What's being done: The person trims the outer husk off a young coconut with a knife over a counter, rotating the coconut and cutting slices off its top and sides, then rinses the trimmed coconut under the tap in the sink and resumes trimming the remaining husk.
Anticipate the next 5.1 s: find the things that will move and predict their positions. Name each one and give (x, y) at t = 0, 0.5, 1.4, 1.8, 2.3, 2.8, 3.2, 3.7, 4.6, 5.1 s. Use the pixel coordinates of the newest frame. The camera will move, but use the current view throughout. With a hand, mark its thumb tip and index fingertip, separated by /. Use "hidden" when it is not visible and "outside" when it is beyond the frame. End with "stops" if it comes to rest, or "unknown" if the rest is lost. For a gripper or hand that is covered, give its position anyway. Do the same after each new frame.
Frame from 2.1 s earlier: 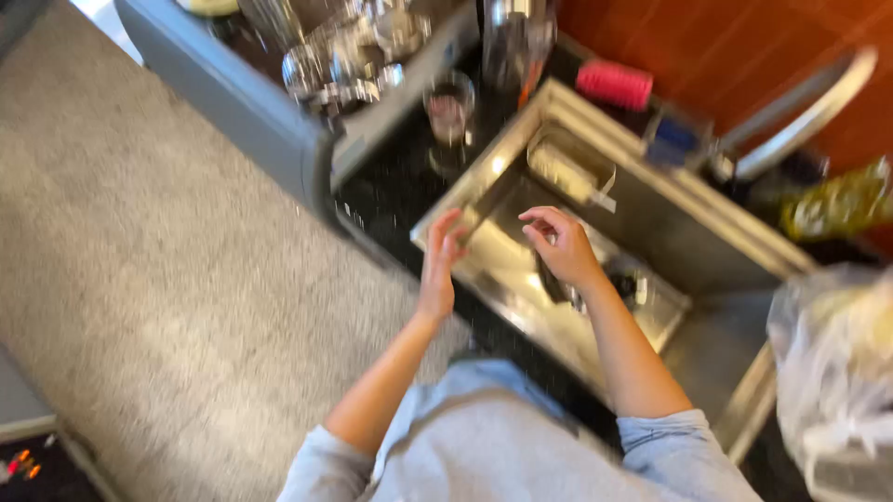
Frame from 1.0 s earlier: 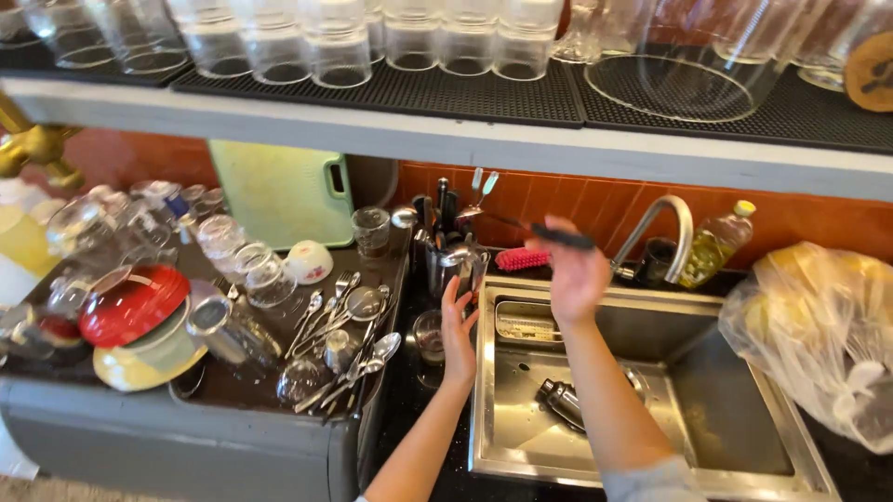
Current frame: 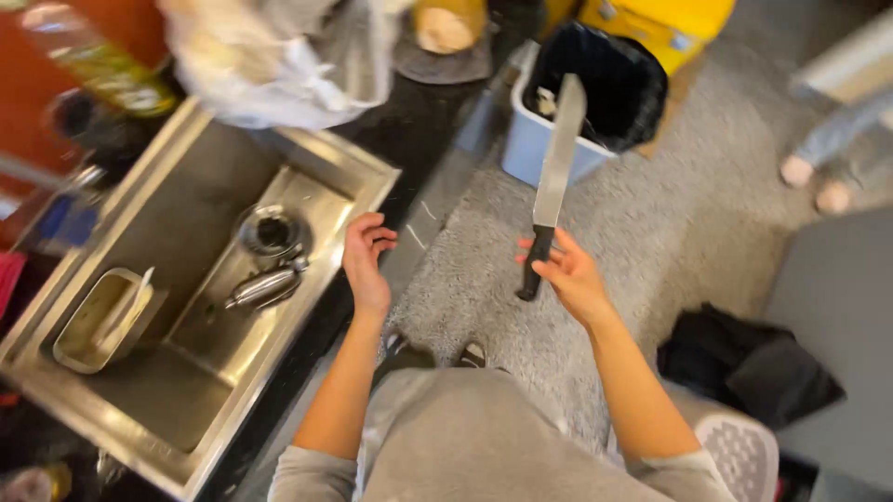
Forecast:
kitchen knife with black handle: (554, 179) (695, 158) (721, 46) (724, 39) (693, 13) (659, 12) (656, 14) (658, 31) (650, 46) (645, 62)
young green coconut: (446, 22) (446, 22) (626, 21) (648, 32) (647, 35) (628, 33) (627, 31) (630, 34) (624, 42) (623, 36)
left hand: (357, 237)/(377, 221) outside (603, 55)/outside (677, 57)/outside (676, 51)/(657, 3) (650, 48)/(642, 8) (647, 45)/(640, 7) (653, 39)/(643, 3) stops
right hand: (539, 264)/(552, 220) (657, 209)/(670, 187) (718, 93)/(719, 86) (721, 95)/(724, 90) (705, 73)/(713, 66) (666, 73)/(680, 71) (668, 81)/(680, 76) (670, 87)/(684, 80) (656, 86)/(668, 80) (658, 111)/(666, 100)

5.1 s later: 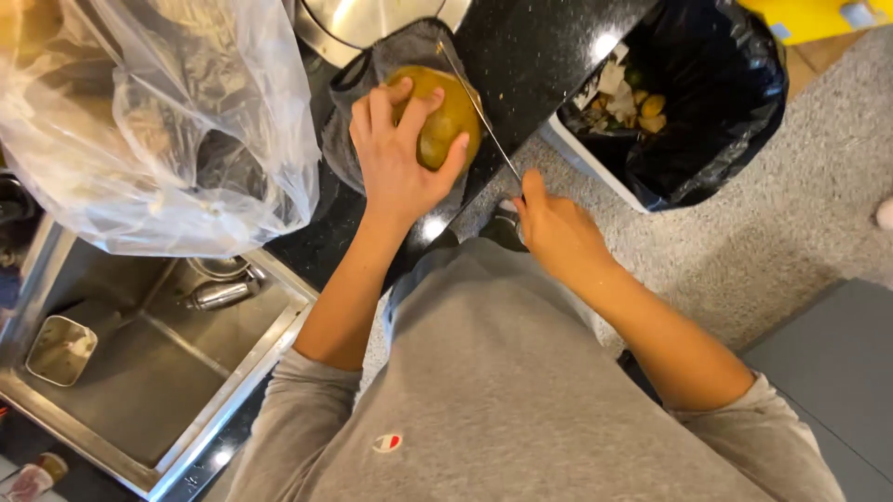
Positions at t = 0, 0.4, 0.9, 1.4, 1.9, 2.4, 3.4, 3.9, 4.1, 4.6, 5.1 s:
kitchen knife with black handle: (487, 125) (492, 145) (485, 112) (490, 106) (491, 96) (485, 101) (485, 90) (492, 121) (495, 138) (494, 131) (486, 111)
young green coconut: (433, 117) (435, 134) (442, 126) (433, 126) (447, 133) (459, 124) (467, 115) (444, 104) (443, 120) (447, 118) (454, 132)
left hand: (463, 133)/(435, 89) (458, 130)/(429, 90) (462, 136)/(432, 91) (448, 156)/(402, 78) (461, 157)/(418, 84) (497, 142)/(455, 92) (492, 121)/(455, 75) (465, 117)/(410, 57) (464, 136)/(406, 72) (473, 131)/(418, 67) (465, 121)/(421, 69)
right hand: (518, 194)/(528, 173) (511, 195)/(524, 173) (505, 174)/(523, 166) (513, 183)/(532, 164) (517, 183)/(535, 168) (514, 180)/(534, 170) (517, 171)/(534, 162) (512, 188)/(527, 177) (517, 200)/(536, 194) (519, 200)/(537, 191) (506, 169)/(522, 158)

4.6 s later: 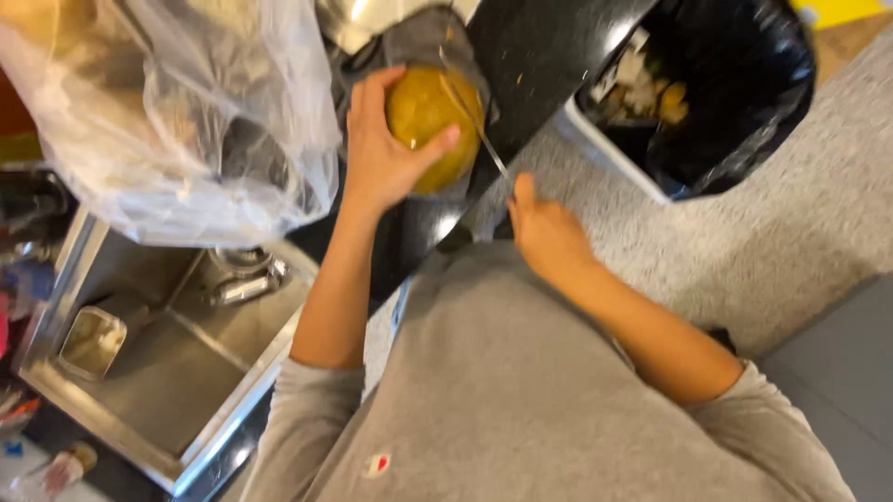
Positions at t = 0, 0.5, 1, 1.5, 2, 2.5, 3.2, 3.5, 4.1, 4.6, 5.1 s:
kitchen knife with black handle: (483, 137) (476, 117) (465, 116) (471, 115) (448, 86) (460, 103) (479, 133) (482, 126) (461, 96) (533, 69) (461, 92)
young green coconut: (431, 125) (440, 138) (396, 125) (420, 133) (433, 119) (437, 126) (438, 130) (432, 107) (435, 114) (407, 122) (423, 149)
coconut husk slices: (471, 83) (471, 83) (471, 83) (471, 83) (471, 83) (471, 83) (471, 83) (471, 83) (471, 83) (515, 78) (494, 57)
left hand: (457, 137)/(403, 78) (449, 128)/(408, 79) (407, 120)/(367, 75) (454, 177)/(394, 97) (478, 153)/(409, 87) (472, 163)/(416, 91) (468, 160)/(421, 89) (467, 155)/(406, 79) (462, 157)/(406, 79) (416, 156)/(357, 87) (445, 181)/(376, 107)
right hand: (509, 204)/(526, 195) (496, 173)/(512, 163) (497, 193)/(517, 183) (502, 195)/(519, 186) (488, 170)/(508, 157) (497, 179)/(515, 167) (510, 199)/(526, 185) (514, 202)/(532, 194) (504, 171)/(511, 151) (543, 133)/(564, 120) (500, 177)/(517, 162)

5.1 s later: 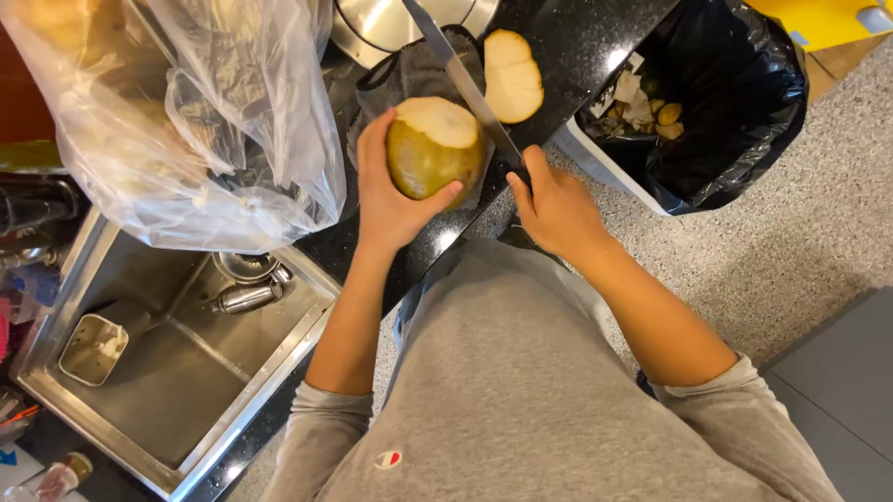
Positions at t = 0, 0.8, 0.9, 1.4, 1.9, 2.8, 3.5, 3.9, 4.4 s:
kitchen knife with black handle: (472, 95) (448, 92) (449, 87) (474, 112) (490, 140) (505, 85) (471, 89) (465, 112) (477, 126)
young green coconut: (434, 151) (431, 123) (436, 123) (437, 115) (439, 130) (424, 149) (439, 133) stops
left hand: (455, 183)/(387, 109) (469, 147)/(427, 101) (469, 142)/(428, 96) (465, 135)/(428, 89) (462, 120)/(425, 75) (422, 187)/(392, 124) (469, 151)/(420, 105) (465, 144)/(425, 101) (465, 140)/(429, 103)
right hand: (510, 179)/(527, 164) (492, 169)/(507, 156) (495, 167)/(513, 157) (511, 182)/(525, 173) (530, 202)/(542, 192) (510, 150)/(506, 141) (509, 173)/(529, 160) (500, 175)/(516, 169) (520, 193)/(535, 179)

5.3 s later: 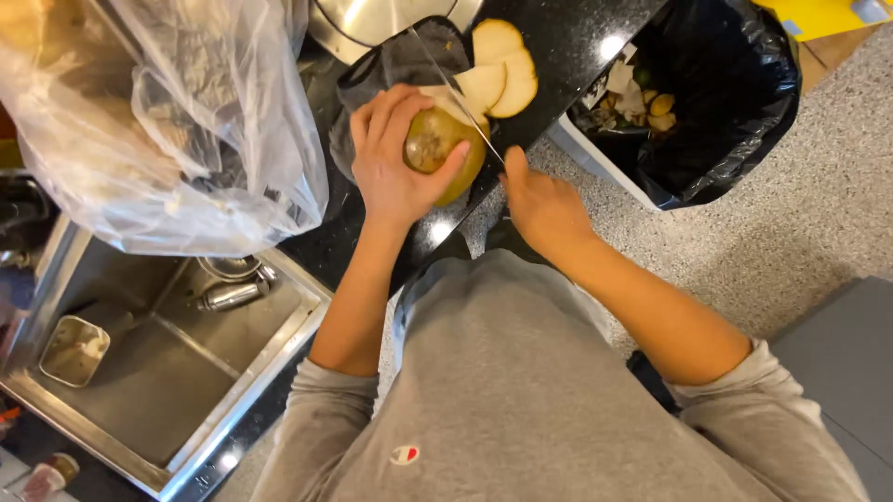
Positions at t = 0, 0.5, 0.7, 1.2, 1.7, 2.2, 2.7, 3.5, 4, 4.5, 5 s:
kitchen knife with black handle: (466, 112) (481, 97) (504, 78) (490, 62) (426, 70) (428, 88) (451, 95) (479, 130) (456, 86) (472, 103) (476, 126)
young green coconut: (438, 142) (402, 142) (392, 149) (415, 134) (408, 133) (407, 134) (415, 128) (418, 119) (425, 115) (423, 123) (426, 136)
left hand: (456, 138)/(417, 97) (411, 156)/(370, 117) (387, 169)/(347, 129) (451, 178)/(376, 95) (460, 167)/(389, 98) (451, 165)/(389, 101) (453, 162)/(398, 96) (447, 164)/(396, 84) (447, 161)/(395, 87) (448, 168)/(394, 94) (447, 169)/(395, 101)
right hand: (501, 182)/(518, 171) (506, 154)/(528, 140) (515, 144)/(530, 137) (503, 138)/(490, 113) (476, 166)/(493, 154) (478, 176)/(495, 170) (485, 175)/(499, 159) (521, 195)/(531, 175) (500, 149)/(507, 133) (503, 167)/(514, 149) (498, 170)/(513, 154)

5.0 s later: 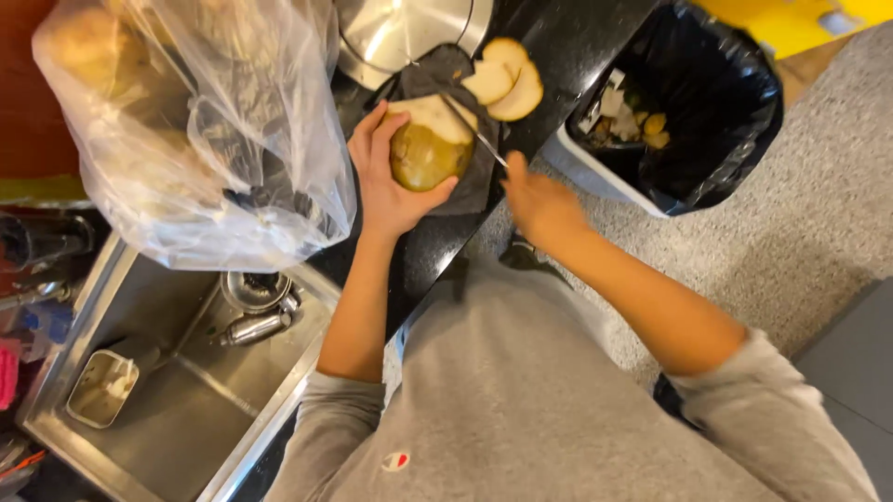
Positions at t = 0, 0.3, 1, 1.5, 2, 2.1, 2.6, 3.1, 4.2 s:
kitchen knife with black handle: (477, 137) (470, 120) (461, 121) (475, 124) (483, 133) (485, 122) (472, 139) (468, 139) (500, 60)
young green coconut: (430, 142) (426, 139) (420, 142) (423, 136) (401, 144) (399, 149) (375, 149) (295, 162) (384, 172)
coconut husk slices: (504, 79) (504, 79) (504, 79) (504, 79) (504, 79) (504, 79) (504, 79) (504, 79) (467, 109)
left hand: (450, 173)/(402, 112) (449, 175)/(401, 113) (441, 173)/(391, 111) (439, 174)/(391, 109) (413, 179)/(362, 111) (406, 192)/(352, 125) (406, 177)/(326, 142) (329, 226)/(258, 188) (383, 209)/(336, 163)
right hand: (499, 176)/(513, 161) (506, 187)/(517, 164) (487, 171)/(502, 157) (494, 168)/(510, 155) (512, 185)/(529, 171) (517, 176)/(534, 162) (511, 193)/(528, 179) (509, 189)/(526, 180) (462, 137)/(498, 73)

